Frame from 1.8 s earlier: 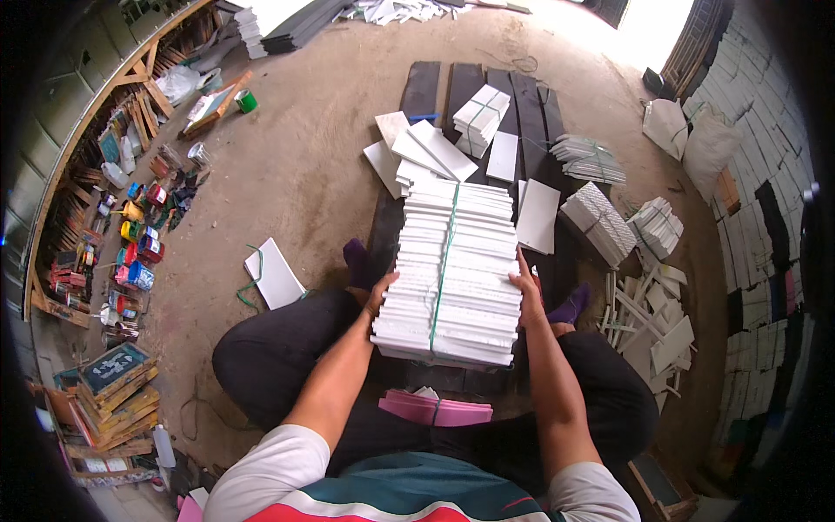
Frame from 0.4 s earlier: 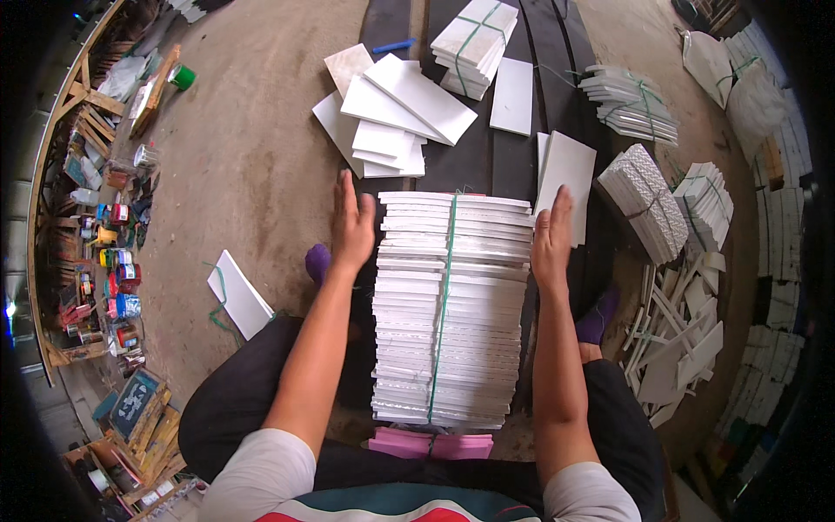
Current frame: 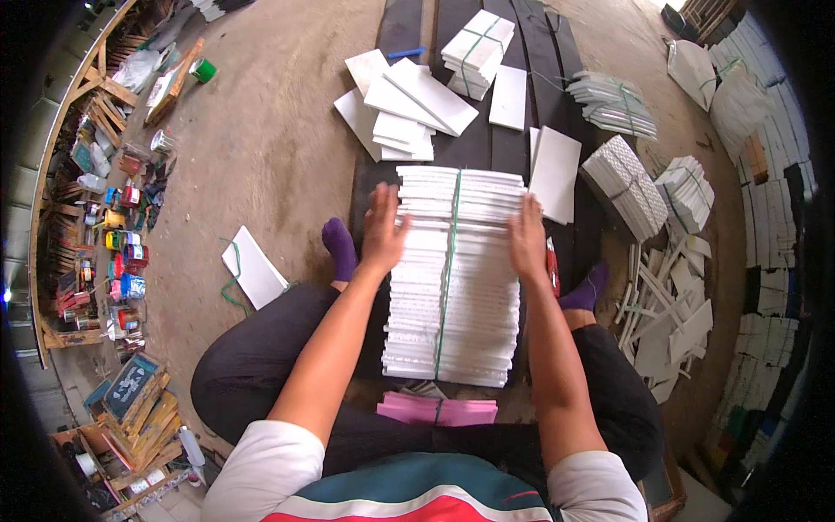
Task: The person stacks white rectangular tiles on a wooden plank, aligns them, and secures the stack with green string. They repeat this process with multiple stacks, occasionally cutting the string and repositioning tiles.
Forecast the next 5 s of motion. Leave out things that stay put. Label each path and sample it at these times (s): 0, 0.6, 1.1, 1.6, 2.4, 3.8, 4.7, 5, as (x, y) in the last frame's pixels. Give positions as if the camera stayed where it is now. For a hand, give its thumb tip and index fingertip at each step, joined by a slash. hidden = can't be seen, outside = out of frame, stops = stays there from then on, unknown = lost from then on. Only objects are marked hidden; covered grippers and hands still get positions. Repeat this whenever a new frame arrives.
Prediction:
large tied bundle of white tiles: (453, 274) (453, 268) (458, 275) (455, 275) (453, 268) (457, 263) (182, 382) (150, 465)
left hand: (409, 215)/(392, 186) (357, 271)/(385, 270) (412, 285)/(399, 271) (433, 320)/(415, 288) (417, 275)/(393, 256) (406, 253)/(392, 245) (194, 424)/(136, 375) (174, 497)/(133, 476)
right hand: (508, 216)/(527, 195) (551, 286)/(530, 279) (473, 308)/(501, 276) (452, 333)/(479, 298) (497, 286)/(513, 265) (497, 271)/(511, 254) (280, 329)/(282, 263) (172, 437)/(149, 370)

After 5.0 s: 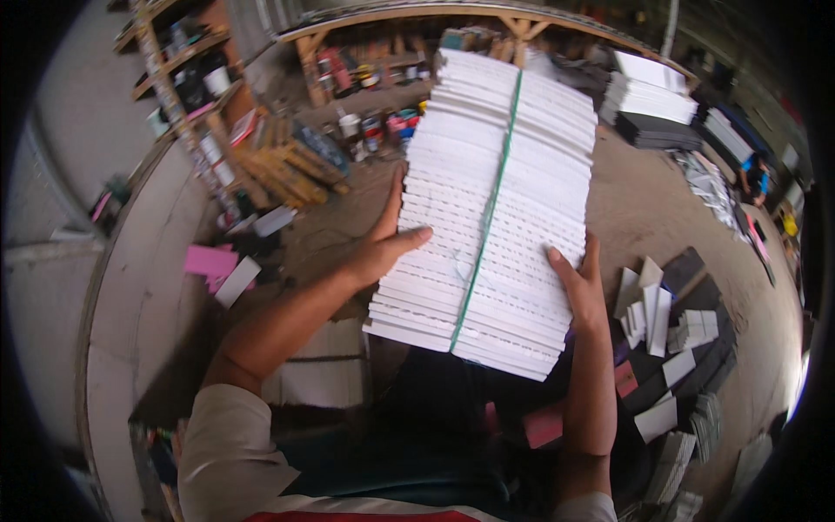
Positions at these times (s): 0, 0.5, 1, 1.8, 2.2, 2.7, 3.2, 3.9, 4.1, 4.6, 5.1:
large tied bundle of white tiles: (493, 215) (333, 279) (288, 352) (286, 359) (291, 342) stops
green string: (487, 255) (487, 255) (487, 255) (487, 255) (487, 255) (487, 255) (487, 255) (487, 287) (464, 309) (436, 309) (428, 309)
left hand: (429, 230)/(401, 169) (313, 327)/(274, 298) (289, 396)/(263, 404) (333, 396)/(306, 397) (397, 290)/(394, 288) (402, 321)/(396, 307) (428, 309)/(429, 300) (476, 317)/(479, 312) (461, 311)/(465, 317) (364, 322)/(358, 323) (362, 323)/(351, 320)
right hand: (551, 251)/(573, 228) (385, 276)/(397, 246) (320, 317)/(320, 287) (349, 348)/(358, 309) (400, 294)/(412, 274) (437, 316)/(452, 303) (432, 319)/(444, 309) (469, 310)/(479, 291) (461, 329)/(466, 314) (464, 298)/(471, 305) (453, 303)/(459, 307)

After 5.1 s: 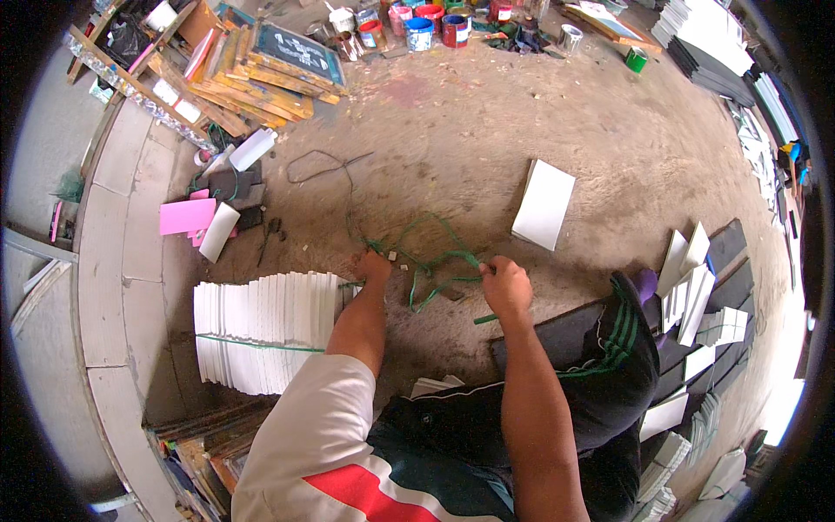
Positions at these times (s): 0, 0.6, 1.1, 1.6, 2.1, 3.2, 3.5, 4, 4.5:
green string: (451, 261) (462, 267) (453, 258) (451, 269) (571, 284) (668, 414) (636, 406) (661, 407) (666, 414)
thin dark string: (350, 185) (378, 185) (367, 186) (414, 207) (434, 271) (672, 438) (670, 401) (669, 419) (694, 428)
left hand: (380, 256)/(368, 252) (401, 237)/(394, 238) (403, 231)/(391, 235) (502, 257)/(499, 249) (613, 237)/(610, 235) (727, 395)/(727, 380) (714, 391)/(696, 398) (671, 403)/(653, 404) (689, 387)/(671, 388)
right hand: (482, 267)/(489, 270) (495, 275)/(502, 277) (478, 272)/(486, 271) (504, 234)/(505, 242) (618, 255)/(617, 266) (734, 389)/(725, 386) (714, 402)/(721, 388) (689, 397)/(695, 390) (691, 404)/(702, 406)

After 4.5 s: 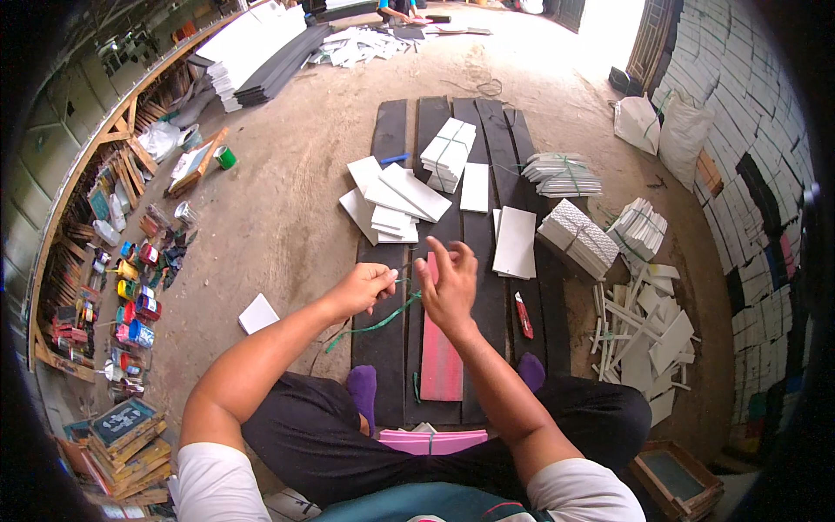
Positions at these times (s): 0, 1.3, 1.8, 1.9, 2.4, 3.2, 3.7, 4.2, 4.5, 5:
green string: (394, 313) (401, 316) (387, 324) (383, 325) (378, 336) (389, 328) (379, 332) (380, 332) (377, 336) (391, 326)
thin dark string: (329, 337) (311, 359) (312, 361) (311, 362) (318, 357) (368, 324) (374, 306) (354, 326) hidden hidden
left hand: (395, 268)/(391, 291) (375, 232)/(391, 232) (388, 234)/(404, 240) (385, 233)/(399, 239) (401, 242)/(407, 261) (398, 243)/(402, 263) (392, 238)/(392, 259) (383, 281)/(381, 287) (373, 298)/(377, 303) (403, 250)/(405, 255)
right hand: (420, 262)/(434, 241) (412, 242)/(402, 251) (391, 247)/(389, 245) (392, 248)/(394, 244) (405, 236)/(404, 243) (405, 246)/(400, 244) (415, 247)/(415, 245) (387, 282)/(390, 275) (376, 291)/(380, 283) (412, 252)/(414, 251)

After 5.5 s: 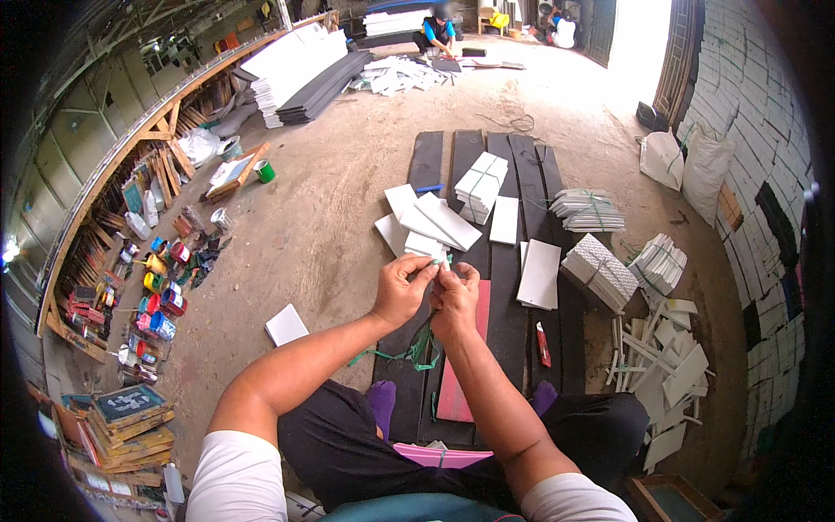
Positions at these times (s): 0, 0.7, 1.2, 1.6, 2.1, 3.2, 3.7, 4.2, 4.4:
green string: (420, 345) (422, 350) (422, 345) (419, 348) (421, 346) (420, 345) (427, 353) (442, 351) (445, 338)
left hand: (434, 268)/(434, 264) (430, 275)/(432, 274) (418, 265)/(421, 272) (428, 265)/(430, 268) (430, 264)/(432, 267) (428, 300)/(416, 317) (451, 333)/(446, 305) (435, 277)/(437, 285) (371, 228)/(370, 237)
right hand: (448, 261)/(450, 266) (435, 274)/(432, 276) (426, 273)/(426, 281) (436, 273)/(432, 275) (433, 269)/(434, 277) (439, 296)/(443, 296) (471, 268)/(465, 279) (450, 295)/(451, 276) (444, 323)/(449, 317)

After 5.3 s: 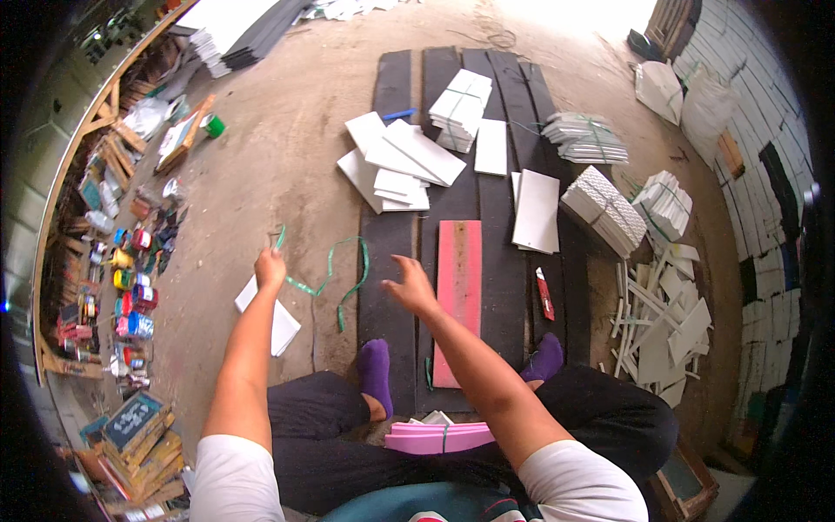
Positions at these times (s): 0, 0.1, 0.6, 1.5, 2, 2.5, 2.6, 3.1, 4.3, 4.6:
green string: (329, 268) (333, 263) (322, 291) stops
thin dark string: (313, 333) (312, 327) (290, 302) stops
small stack of loose white tiles: (536, 211) (536, 211) (533, 209) (457, 239) (466, 270) (476, 283) (474, 284) (465, 285) (412, 267) (412, 277)
left hand: (277, 249)/(274, 255) (287, 263)/(274, 264) (389, 276)/(371, 259) (411, 253)/(431, 249) (424, 268)/(435, 260) (428, 277)/(455, 271) (428, 280)/(451, 268) (422, 284)/(444, 273) (384, 258)/(397, 254) (393, 261)/(403, 259)
right hand: (389, 282)/(399, 254) (415, 275)/(433, 255) (520, 244)/(555, 247) (489, 280)/(502, 250) (469, 284)/(509, 243) (474, 290)/(520, 249) (473, 290)/(519, 250) (462, 297)/(511, 254) (480, 291)/(478, 268) (435, 346)/(443, 296)

